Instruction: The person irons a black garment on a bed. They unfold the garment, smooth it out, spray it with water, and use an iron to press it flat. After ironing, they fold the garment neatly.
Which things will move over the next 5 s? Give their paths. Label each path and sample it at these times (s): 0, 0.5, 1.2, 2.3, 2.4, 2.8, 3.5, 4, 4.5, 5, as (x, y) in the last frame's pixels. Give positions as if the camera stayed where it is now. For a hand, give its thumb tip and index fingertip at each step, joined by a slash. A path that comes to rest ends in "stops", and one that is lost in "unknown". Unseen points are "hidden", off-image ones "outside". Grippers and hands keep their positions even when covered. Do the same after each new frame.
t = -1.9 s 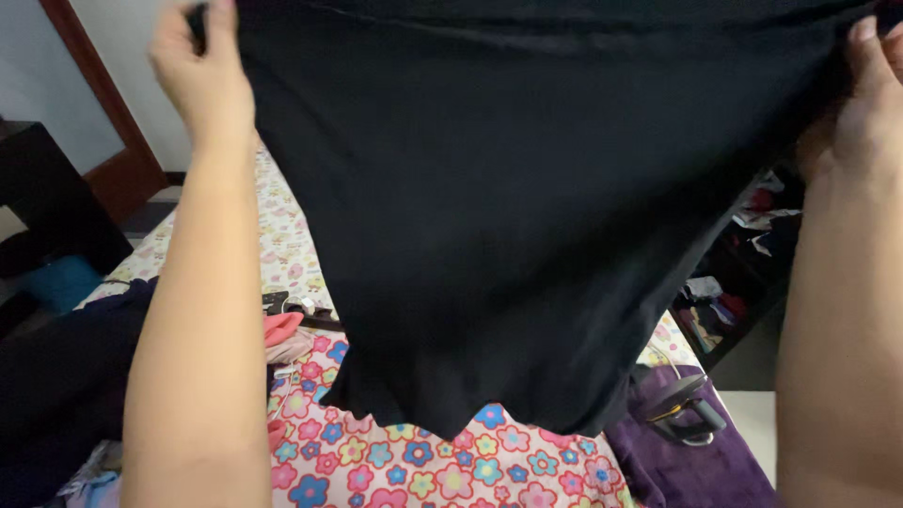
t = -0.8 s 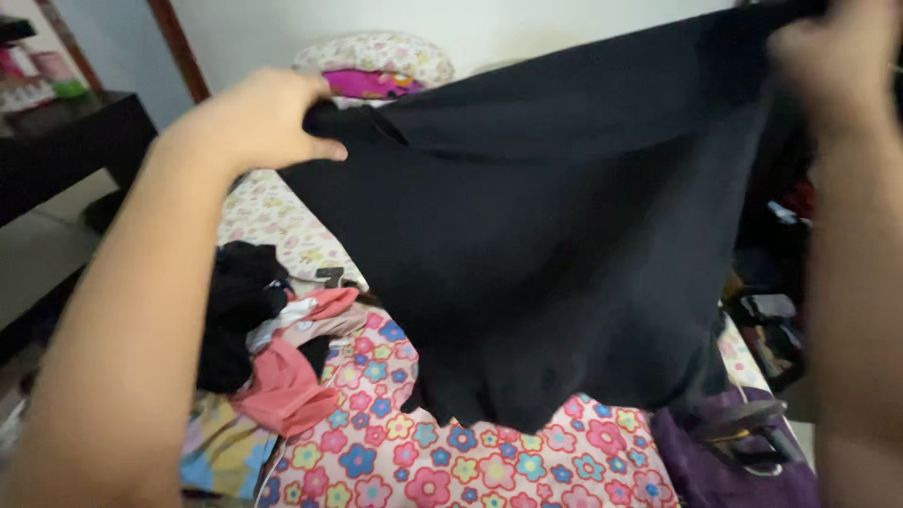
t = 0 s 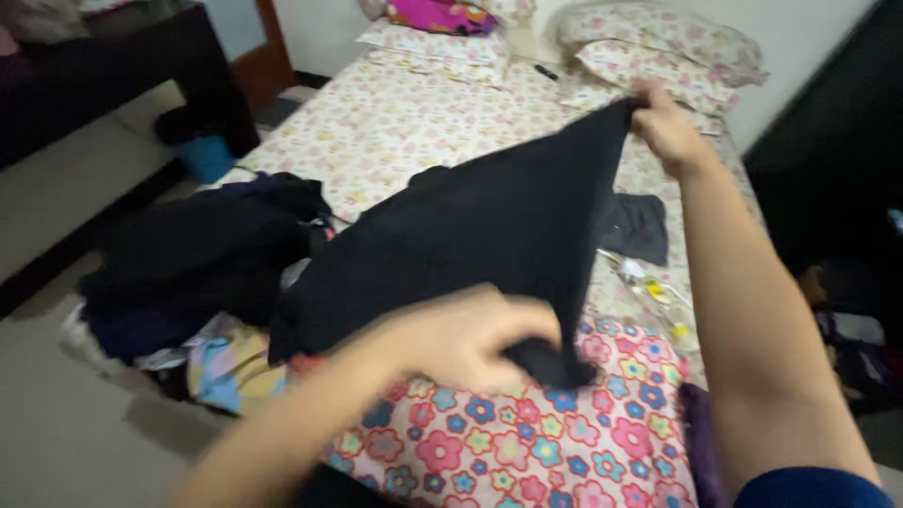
black T-shirt: (473, 247) (502, 358) (516, 361) (510, 379) (510, 365) (523, 366) (525, 369) (522, 361) (532, 364) (515, 374)
coral pink garment: (319, 332) (319, 332) (319, 332) (319, 332) (319, 332) (319, 332) (316, 299) (301, 286) (295, 321) (295, 321)
left hand: (513, 384)/(544, 354) (564, 447)/(561, 393) (318, 453)/(313, 454) (317, 389)/(312, 392) (319, 390)/(312, 394) (326, 380)/(322, 392) (334, 342)/(319, 337) (304, 321)/(284, 303) (379, 337)/(388, 325) (443, 429)/(456, 386)
right hand: (632, 121)/(630, 80) (650, 358)/(665, 335) (658, 487)/(690, 469) outside/(681, 501) outside/(660, 483) outside/(657, 494) (451, 458)/(439, 418) (425, 367)/(435, 331) (369, 410)/(360, 401) (655, 468)/(684, 441)

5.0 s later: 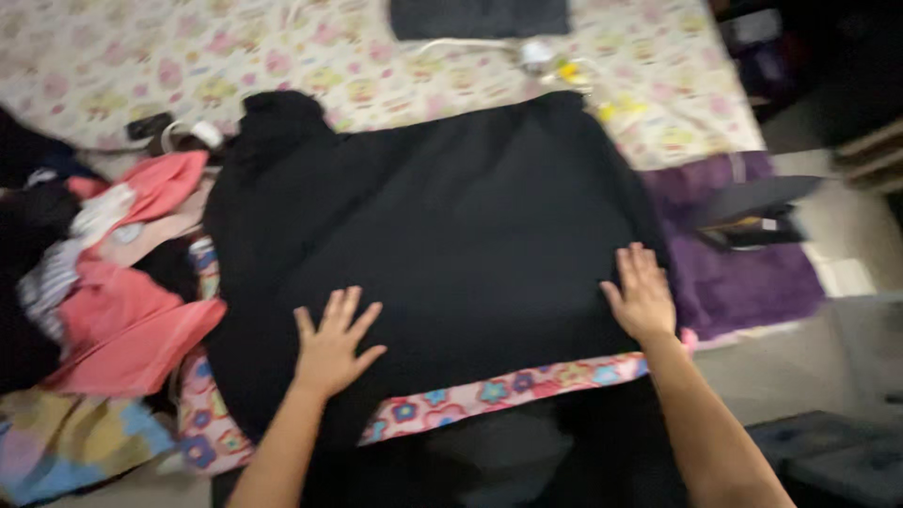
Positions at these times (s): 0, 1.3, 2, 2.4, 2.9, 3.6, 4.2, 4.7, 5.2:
black T-shirt: (437, 254) (450, 278) (471, 259) (458, 259) (457, 246) (451, 237) (443, 239) (467, 262) (466, 234)
left hand: (383, 348)/(377, 299) (414, 431)/(383, 394) (283, 335)/(241, 314) (212, 228)/(198, 218) (208, 185)/(203, 193) (214, 119)/(217, 135) (257, 223)/(241, 226) (277, 233)/(263, 223) (200, 56)/(137, 11)
right hand: (600, 282)/(622, 244) (649, 364)/(632, 324) (457, 338)/(449, 299) (495, 248)/(506, 213) (321, 274)/(329, 216) (299, 86)/(318, 86) (359, 249)/(357, 234) (351, 199)/(347, 185) (321, 61)/(321, 34)

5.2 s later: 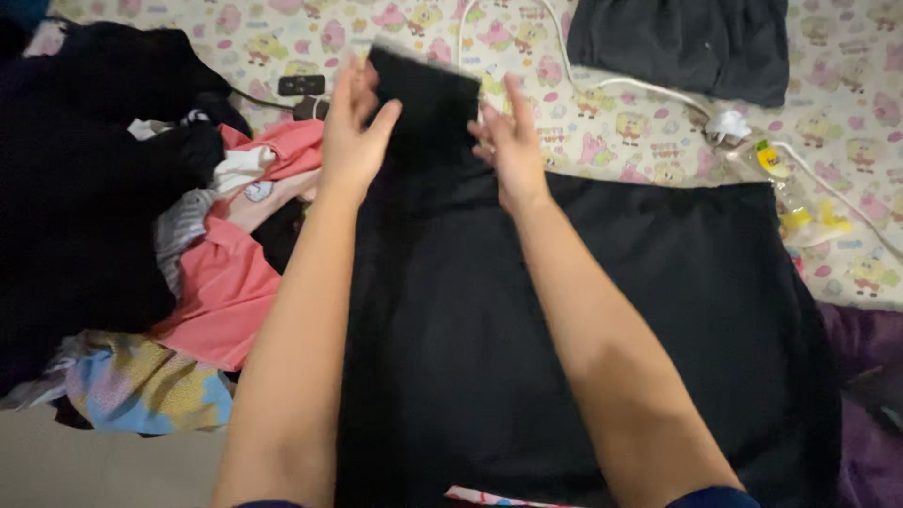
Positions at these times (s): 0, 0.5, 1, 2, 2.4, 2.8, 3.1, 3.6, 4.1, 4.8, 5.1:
black T-shirt: (578, 332) (557, 335) (525, 328) (532, 335) (525, 337) (525, 337) (525, 337) (525, 337) (525, 337) (537, 338) (533, 337)
clear spray bottle with yellow nozzle: (789, 186) (789, 186) (789, 186) (789, 186) (789, 186) (745, 188) (832, 209) (737, 453) outside outside outside
left hand: (394, 102)/(355, 52) (480, 211)/(481, 185) (450, 165)/(451, 147) (604, 386)/(598, 330) (621, 338)/(614, 290) (620, 338)/(613, 290) (618, 355)/(613, 306) (516, 435)/(508, 380) (380, 391)/(347, 355) (333, 370)/(296, 352) (321, 379)/(307, 359)
right hand: (494, 123)/(501, 96) (683, 206)/(679, 169) (711, 203)/(730, 175) (630, 339)/(645, 308) (784, 243)/(812, 250) (768, 219)/(783, 219) (851, 192)/(892, 182) (706, 379)/(707, 355) (702, 427)/(701, 403) (625, 460)/(621, 430) (554, 453)/(560, 426)

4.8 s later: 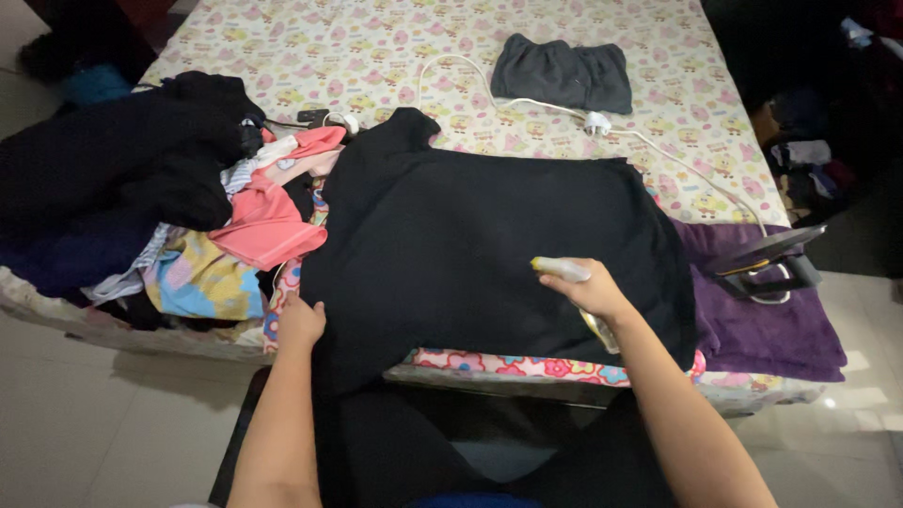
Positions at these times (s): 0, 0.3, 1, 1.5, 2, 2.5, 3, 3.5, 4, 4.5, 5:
clear spray bottle with yellow nozzle: (587, 303) (539, 305) (460, 289) (509, 248) (476, 220) (502, 215) (663, 228) (740, 310) (680, 312) (606, 301) (543, 302)
left hand: (322, 303)/(290, 290) (311, 311)/(299, 297) (314, 258)/(293, 242) (349, 240)/(332, 215) (348, 208)/(332, 179) (364, 193)/(352, 164) (416, 201)/(410, 175) (480, 217)/(475, 195) (471, 215)/(466, 192) (435, 216)/(427, 197) (422, 220)/(415, 209)
right hand: (541, 279)/(539, 267) (493, 287)/(497, 274) (426, 282)/(440, 276) (473, 216)/(483, 208) (437, 184)/(449, 177) (464, 174)/(483, 176) (627, 192)/(644, 200) (688, 275)/(680, 271) (632, 292)/(633, 284) (559, 283)/(559, 270) (500, 271)/(495, 258)

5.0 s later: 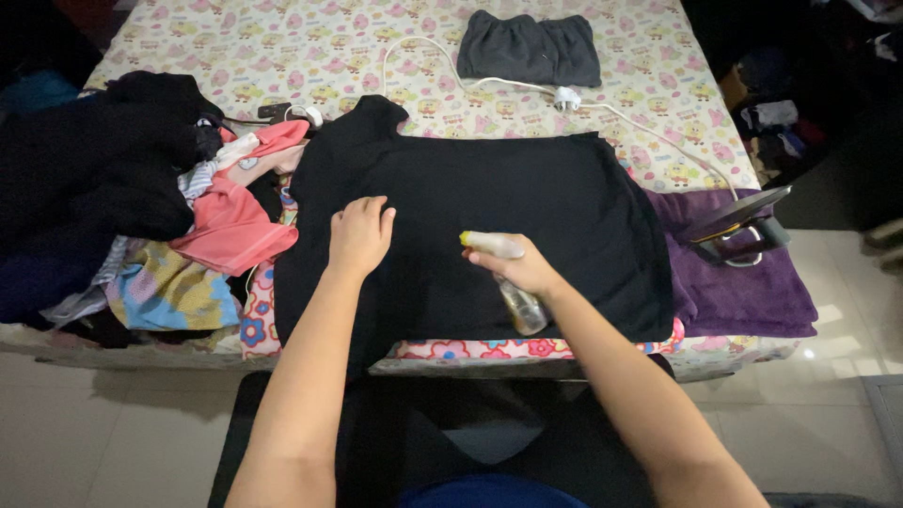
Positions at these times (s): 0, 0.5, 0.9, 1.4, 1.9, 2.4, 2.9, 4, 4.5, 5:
black T-shirt: (473, 237) (473, 237) (473, 237) (473, 237) (473, 237) (473, 237) (473, 237) (455, 235) (465, 237) (454, 250)
clear spray bottle with yellow nozzle: (514, 285) (600, 275) (601, 287) (573, 272) (601, 271) (514, 136) (506, 107) stops
corded clothes iron: (736, 229) (736, 229) (736, 229) (736, 229) (736, 229) (736, 229) (736, 229) (736, 229) (736, 229) (709, 221)
left hand: (391, 210)/(383, 200) (374, 213)/(365, 203) (392, 213)/(385, 202) (406, 220)/(398, 208) (449, 212)/(444, 199) (445, 183)/(435, 158) (445, 229)/(435, 204) (541, 338)/(541, 333) (543, 327)/(527, 320) (414, 303)/(399, 269)
right hand: (471, 256)/(466, 244) (556, 265)/(551, 249) (558, 273)/(553, 257) (538, 238)/(544, 229) (566, 242)/(565, 238) (515, 135)/(499, 108) (484, 208)/(488, 176) (636, 321)/(667, 307) (691, 300)/(687, 303) (714, 226)/(735, 223)

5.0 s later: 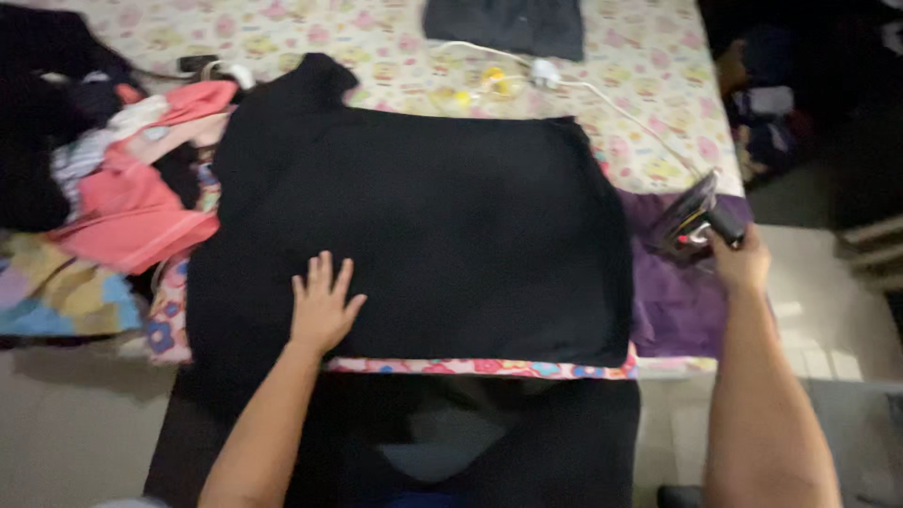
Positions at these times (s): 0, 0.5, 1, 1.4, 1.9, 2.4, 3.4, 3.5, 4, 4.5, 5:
black T-shirt: (409, 237) (416, 210) (410, 215) (406, 205) (408, 205) (397, 210) (391, 214) (396, 213) (403, 217) (406, 201) (415, 208)
corded clothes iron: (696, 223) (370, 246) (361, 167) (279, 239) (258, 227) (251, 233) (381, 298) (396, 286) (391, 286) (337, 301) (311, 288)
left hand: (361, 296)/(344, 257) (216, 241)/(211, 220) (229, 233)/(216, 243) (216, 228)/(212, 229) (232, 276)/(218, 282) (236, 297)/(226, 304) (324, 338)/(323, 331) (322, 339)/(323, 331) (224, 282)/(202, 286) (239, 291)/(227, 296) (231, 271)/(234, 278)
right hand: (701, 225)/(725, 223) (360, 257)/(373, 234) (344, 162)/(372, 149) (279, 243)/(293, 220) (247, 227)/(265, 202) (236, 236)/(252, 214) (378, 305)/(390, 281) (391, 293)/(404, 270) (374, 281)/(395, 265) (328, 300)/(346, 278) (302, 283)/(327, 269)

